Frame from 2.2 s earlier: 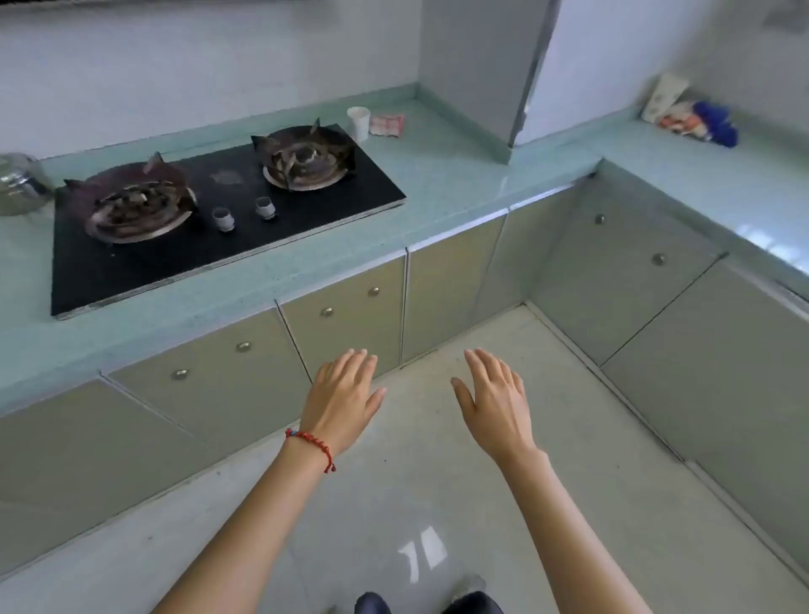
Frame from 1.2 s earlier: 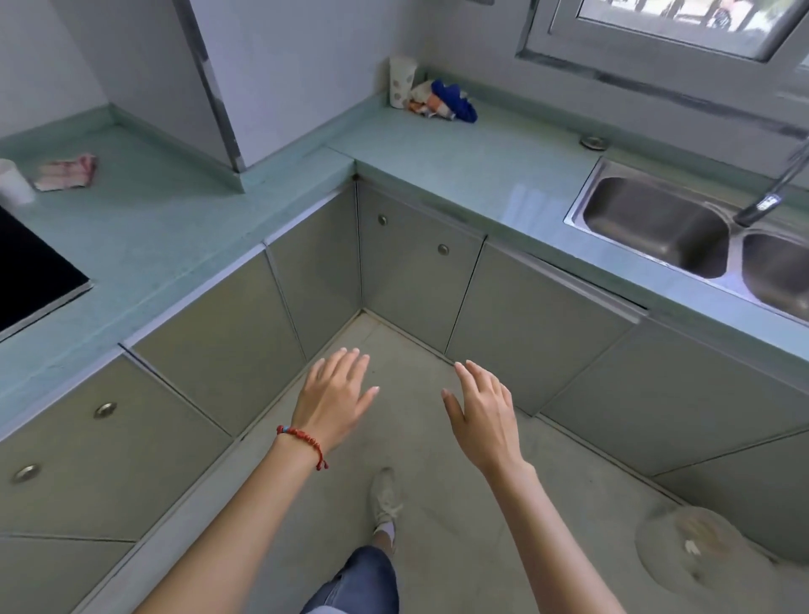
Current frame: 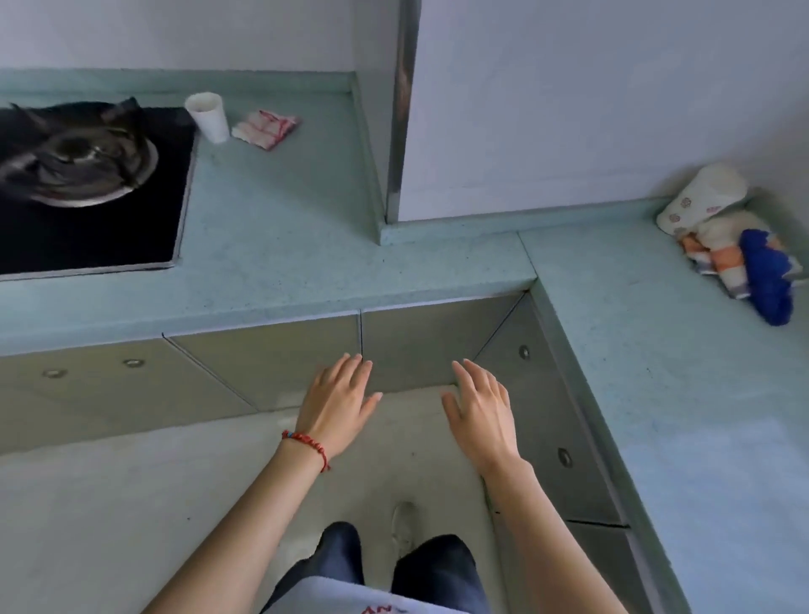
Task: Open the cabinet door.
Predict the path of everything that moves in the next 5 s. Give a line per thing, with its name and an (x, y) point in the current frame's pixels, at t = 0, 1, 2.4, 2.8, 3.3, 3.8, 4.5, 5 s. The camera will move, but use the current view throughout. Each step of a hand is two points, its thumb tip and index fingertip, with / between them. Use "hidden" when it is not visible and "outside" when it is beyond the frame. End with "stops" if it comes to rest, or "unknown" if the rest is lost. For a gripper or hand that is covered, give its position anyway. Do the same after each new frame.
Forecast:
olive-green cabinet door: (281, 362) (281, 362) (261, 375) (257, 383) (267, 397) (257, 411) (240, 422) (225, 437)
olive-green cabinet door: (427, 342) (427, 342) (466, 357) (470, 358) (478, 368) (487, 376) (497, 385) (502, 385)
left hand: (377, 390)/(362, 372) (345, 326)/(345, 324) (350, 357)/(355, 362) (344, 379)/(337, 391) (332, 406)/(327, 421) (305, 448)/(298, 462) (268, 484)/(259, 496) (215, 519)/(204, 524)
right hand: (445, 387)/(456, 365) (387, 321)/(386, 314) (388, 352)/(399, 364) (401, 370)/(411, 378) (438, 407)/(451, 414) (473, 431)/(481, 432) (522, 448)/(528, 437) (542, 467)/(545, 452)

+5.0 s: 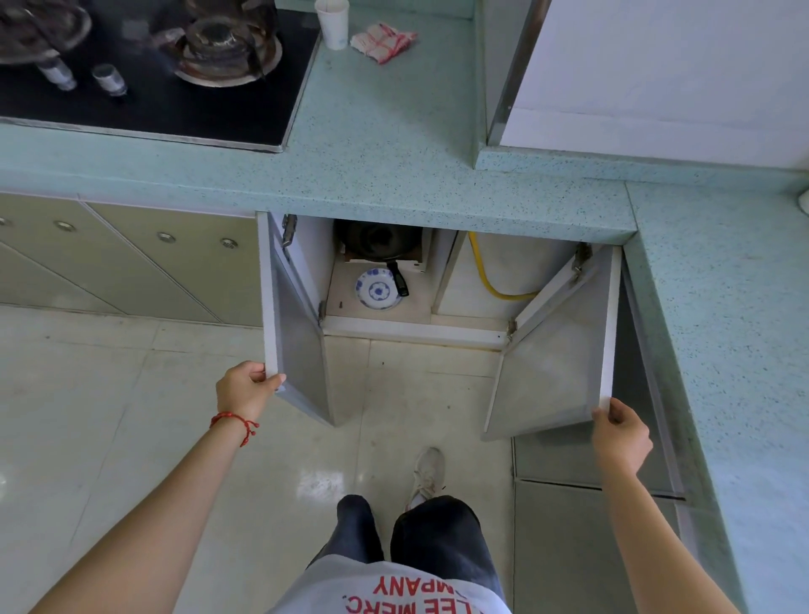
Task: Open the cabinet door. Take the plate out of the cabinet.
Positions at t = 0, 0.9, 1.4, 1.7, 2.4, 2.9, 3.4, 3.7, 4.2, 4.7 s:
olive-green cabinet door: (292, 329) (248, 325) stops
olive-green cabinet door: (559, 354) (577, 366) stops
left hand: (283, 374)/(273, 376) (325, 390)/(316, 376) (369, 335)/(354, 325) (378, 313)/(365, 308) (368, 301)/(360, 299) (367, 305)/(362, 294) (368, 307)/(361, 296) (363, 305)/(356, 295) (361, 298)/(360, 293) (361, 305)/(357, 294)
right hand: (600, 412)/(605, 401) (419, 385)/(429, 371) (426, 332)/(433, 317) (423, 315)/(429, 300) (403, 307)/(408, 300) (397, 316)/(401, 310) (394, 307)/(397, 296) (394, 302)/(399, 295) stops

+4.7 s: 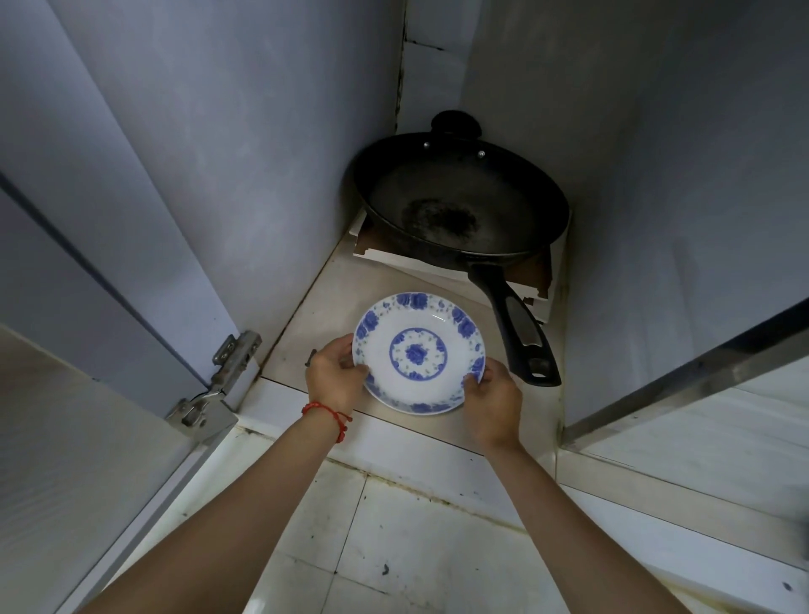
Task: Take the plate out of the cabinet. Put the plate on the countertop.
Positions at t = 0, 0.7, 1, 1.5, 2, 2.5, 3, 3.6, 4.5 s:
blue-and-white floral plate: (418, 353) (371, 388) (354, 375) (409, 270) (513, 170) (586, 119) hidden hidden hidden
left hand: (364, 369)/(362, 338) (304, 419)/(284, 372) (268, 409)/(245, 355) (289, 322)/(256, 228) (373, 227)/(346, 104) (385, 206)/(352, 58) unknown
right hand: (467, 373)/(477, 362) (439, 407)/(452, 382) (434, 400)/(450, 364) (518, 315)/(548, 259) (647, 224)/(672, 169) (788, 213)/(805, 118) unknown

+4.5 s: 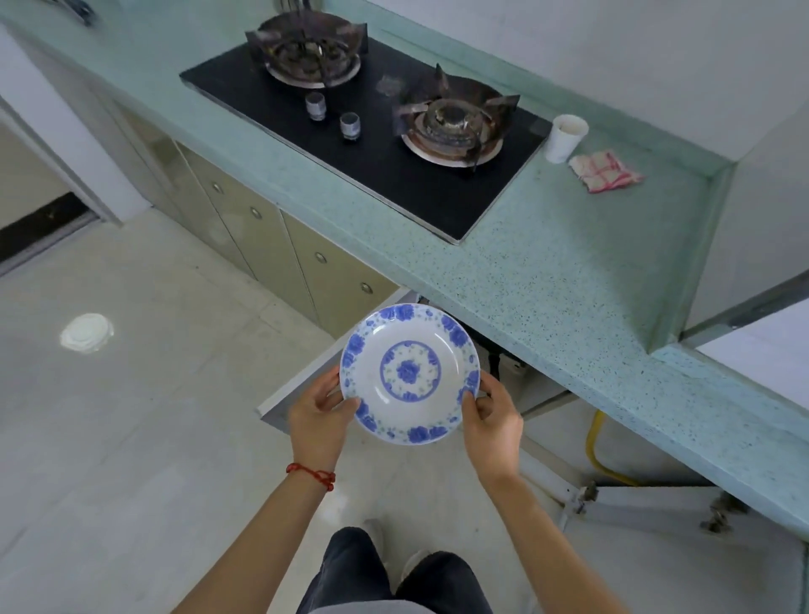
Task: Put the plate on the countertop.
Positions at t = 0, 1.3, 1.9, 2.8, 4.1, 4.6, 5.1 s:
blue-and-white floral plate: (410, 373) (126, 428) outside outside outside (74, 42) (122, 22)
left hand: (361, 402)/(353, 364) (89, 499)/(43, 488) outside outside outside (39, 49)/(45, 32) (92, 22)/(103, 9)
right hand: (465, 392)/(468, 370) (196, 391)/(183, 370) (1, 424)/(1, 399) outside (24, 76)/(33, 72) (100, 54)/(112, 48) (137, 36)/(148, 34)

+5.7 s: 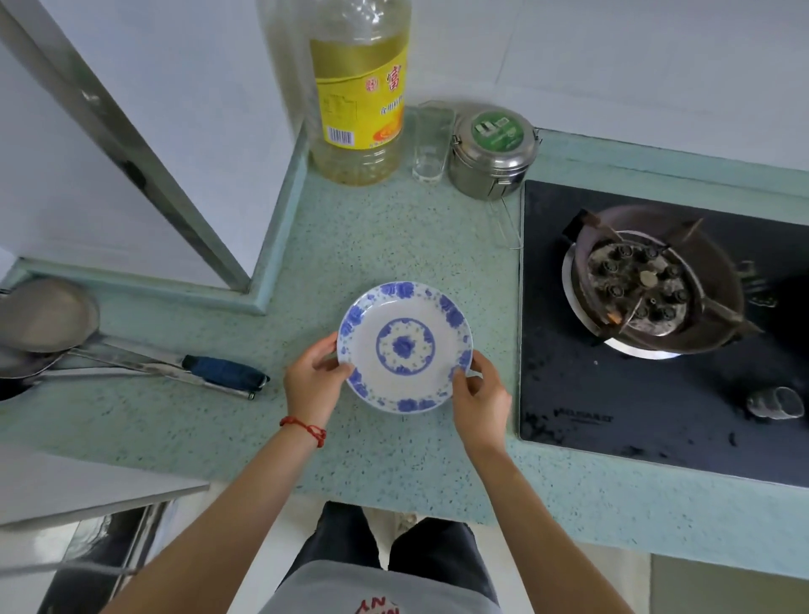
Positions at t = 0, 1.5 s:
blue-and-white floral plate: (404, 347) (400, 305)
left hand: (352, 367)/(346, 334) (353, 326)/(343, 297)
right hand: (460, 368)/(462, 347) (448, 322)/(451, 304)

